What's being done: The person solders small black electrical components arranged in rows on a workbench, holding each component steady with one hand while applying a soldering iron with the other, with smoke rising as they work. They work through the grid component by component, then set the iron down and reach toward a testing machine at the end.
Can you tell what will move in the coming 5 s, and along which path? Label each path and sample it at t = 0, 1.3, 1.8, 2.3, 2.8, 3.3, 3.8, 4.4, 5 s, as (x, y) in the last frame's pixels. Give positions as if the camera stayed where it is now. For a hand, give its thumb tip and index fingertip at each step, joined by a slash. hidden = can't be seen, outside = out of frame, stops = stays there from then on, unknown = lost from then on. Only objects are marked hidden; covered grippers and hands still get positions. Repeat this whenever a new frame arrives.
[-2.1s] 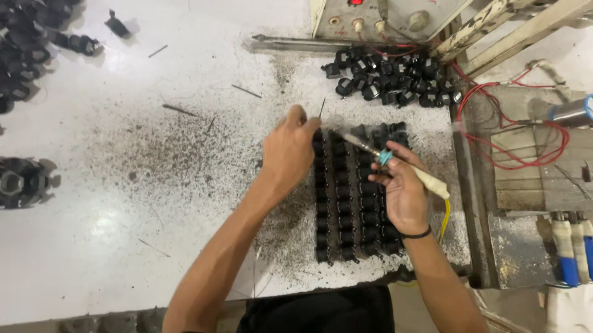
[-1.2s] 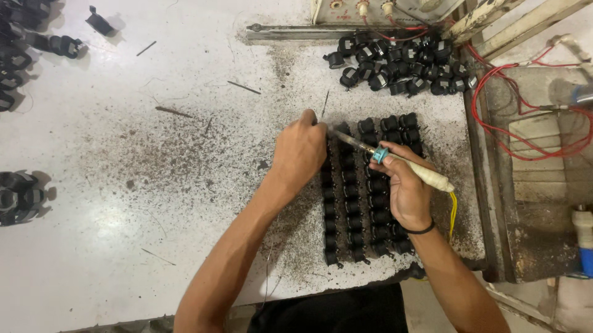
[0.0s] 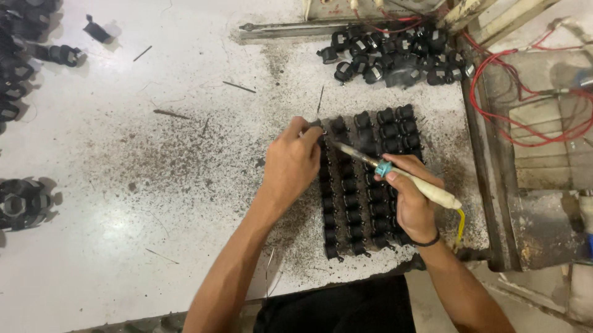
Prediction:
cream soldering iron with teal collar and yellow cord: (391, 172) (399, 182) (418, 193) (405, 202) (407, 204) (407, 204) (414, 226) (409, 222) (409, 223)
thin solder wire: (322, 134) (333, 150) (333, 157) (338, 167) (340, 169) (339, 166) (340, 180) stops
left hand: (318, 146)/(323, 135) (329, 155)/(332, 151) (326, 163)/(328, 154) (332, 172)/(337, 169) (332, 178)/(338, 171) (331, 174)/(336, 168) (331, 190)/(336, 179) (335, 197)/(339, 188) (335, 189)/(339, 182)
right hand: (397, 177)/(391, 158) (405, 184)/(398, 168) (422, 192)/(416, 178) (409, 206)/(401, 186) (411, 204)/(404, 189) (410, 206)/(405, 187) (419, 224)/(413, 205) (413, 224)/(404, 206) (412, 225)/(405, 208)

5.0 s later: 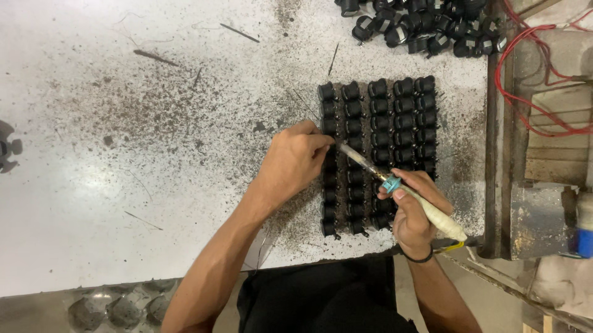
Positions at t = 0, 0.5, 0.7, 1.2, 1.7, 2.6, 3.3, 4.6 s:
cream soldering iron with teal collar and yellow cord: (398, 189) (403, 190) (401, 189) (399, 210) (401, 210) (401, 207) (397, 211) (401, 227)
thin solder wire: (333, 142) (334, 139) (334, 138) (334, 154) (337, 160) (334, 160) (334, 160) (334, 176)
left hand: (324, 147)/(330, 140) (325, 146)/(332, 141) (326, 148)/(330, 141) (319, 161)/(329, 152) (328, 169)/(332, 164) (327, 166)/(332, 158) (327, 163)/(332, 157) (323, 185)/(331, 176)
right hand: (401, 191)/(397, 173) (406, 190)/(404, 171) (401, 190)/(400, 171) (400, 208)/(400, 191) (404, 211)/(400, 190) (405, 208)/(400, 187) (394, 212)/(396, 192) (404, 229)/(400, 207)

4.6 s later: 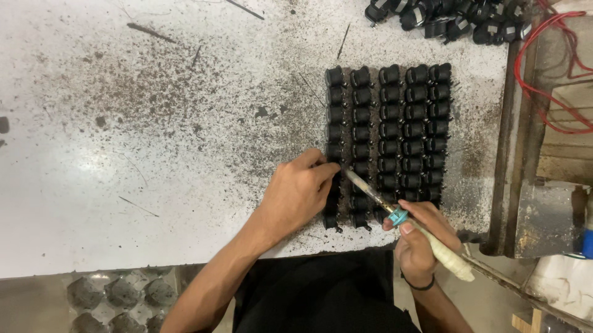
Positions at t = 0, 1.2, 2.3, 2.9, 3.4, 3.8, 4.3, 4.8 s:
cream soldering iron with teal collar and yellow cord: (405, 222) (430, 234) (404, 237) (397, 245) (404, 243) (389, 253) (401, 263) (394, 266)
thin solder wire: (338, 166) (324, 171) (336, 185) (336, 184) (336, 184) (338, 180) (332, 204) (333, 203)
left hand: (327, 176)/(335, 167) (318, 178)/(322, 169) (327, 197)/(333, 186) (329, 197)/(333, 187) (328, 193)/(333, 186) (330, 191)/(331, 186) (322, 218)/(330, 203) (320, 221)/(330, 203)
right hand: (408, 224)/(404, 201) (434, 239)/(434, 219) (408, 241)/(403, 218) (398, 248)/(397, 229) (407, 248)/(407, 226) (387, 251)/(392, 233) (400, 264)/(399, 242) (395, 265)/(396, 244)

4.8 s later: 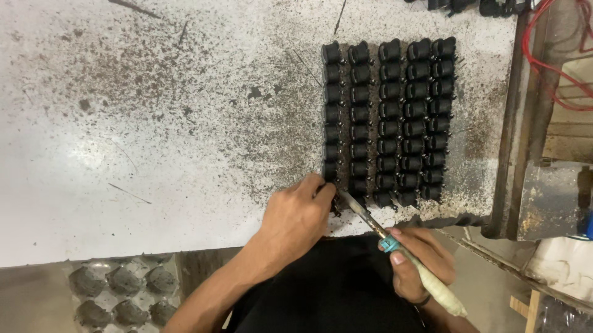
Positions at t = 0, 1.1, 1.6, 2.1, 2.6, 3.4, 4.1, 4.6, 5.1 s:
cream soldering iron with teal collar and yellow cord: (397, 251) (404, 244) (383, 262) (407, 259) (401, 267) (406, 254) (405, 260) (405, 275) (410, 264)
thin solder wire: (334, 188) (333, 187) (337, 184) (328, 209) (333, 208) (332, 206) (332, 205) (332, 205) (324, 204)
left hand: (321, 206)/(330, 187) (323, 201)/(331, 187) (327, 197)/(330, 187) (316, 223)/(324, 208) (327, 224)/(330, 209) (325, 220)/(329, 205) (324, 218)/(328, 205) (327, 218)/(331, 204) (316, 220)/(324, 201)
right hand: (398, 249)/(399, 229) (409, 245)/(406, 225) (385, 262)/(387, 242) (410, 261)/(406, 240) (402, 267)/(401, 243) (412, 257)/(405, 236) (407, 260)/(403, 239) (399, 271)/(400, 254) (411, 262)/(407, 241)

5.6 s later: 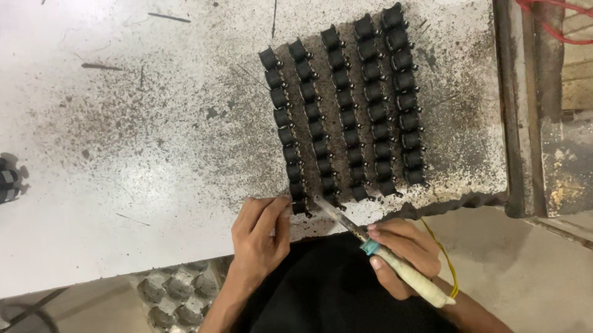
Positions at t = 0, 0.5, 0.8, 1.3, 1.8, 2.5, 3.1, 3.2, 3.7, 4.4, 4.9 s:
cream soldering iron with teal collar and yellow cord: (378, 253) (361, 254) (365, 251) (373, 249) (371, 256) (356, 244) (393, 233) (393, 234) (378, 244) (379, 244) (373, 247)
thin solder wire: (290, 201) (298, 190) (299, 190) (299, 191) (301, 189) (304, 186) stops
left hand: (285, 206)/(286, 197) (294, 197)/(295, 185) (297, 196)/(295, 186) (297, 197)/(297, 185) (300, 197)/(297, 186) (302, 195)/(300, 184) stops
right hand: (377, 256)/(379, 232) (359, 257)/(357, 238) (362, 252)/(361, 230) (371, 252)/(368, 235) (367, 251)/(353, 239) (366, 267)/(332, 239) (391, 235)/(395, 211) (391, 237)/(393, 213) (378, 247)/(378, 223) (382, 243)/(382, 223) (373, 249)/(372, 229)

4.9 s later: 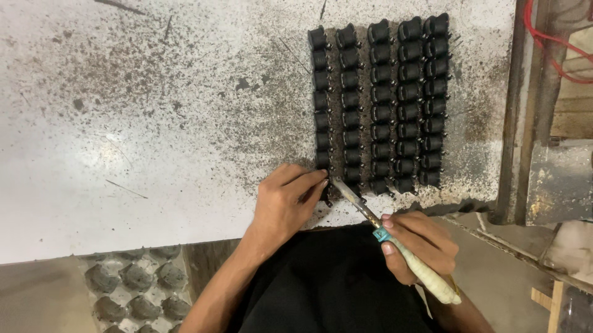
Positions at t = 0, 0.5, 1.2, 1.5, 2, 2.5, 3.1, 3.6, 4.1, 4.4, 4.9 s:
cream soldering iron with teal collar and yellow cord: (389, 240) (521, 251) (575, 174) (569, 172) (569, 172) (569, 172) (569, 172) (569, 172) (569, 172) (569, 172) hidden
soldering iron with blue and cream handle: hidden outside outside outside (486, 244) (463, 204) (586, 166) (586, 166) (586, 166) (586, 166) hidden
cream soldering iron with green cord: hidden hidden outside outside outside outside outside (477, 229) (445, 157) (433, 48) (412, 74)
thin solder wire: (326, 175) (315, 187) (333, 223) (344, 228) (443, 264) (446, 234) (415, 239) (471, 261) (446, 195) outside (336, 31)
left hand: (323, 183)/(323, 173) (308, 203)/(311, 188) (342, 227)/(344, 223) (357, 236)/(360, 234) (434, 262)/(441, 262) (439, 233)/(443, 234) (414, 238)/(412, 242) (460, 260)/(467, 261) (443, 188)/(455, 188) outside (328, 44)/(334, 37)
right hand: (387, 242)/(388, 223) (527, 252)/(524, 235) (557, 201)/(590, 195) (589, 179)/outside (474, 251)/(503, 263) (460, 224)/(490, 225) outside (478, 243)/(495, 240) (475, 194)/(461, 141) (454, 46)/(442, 33) (422, 68)/(416, 57)

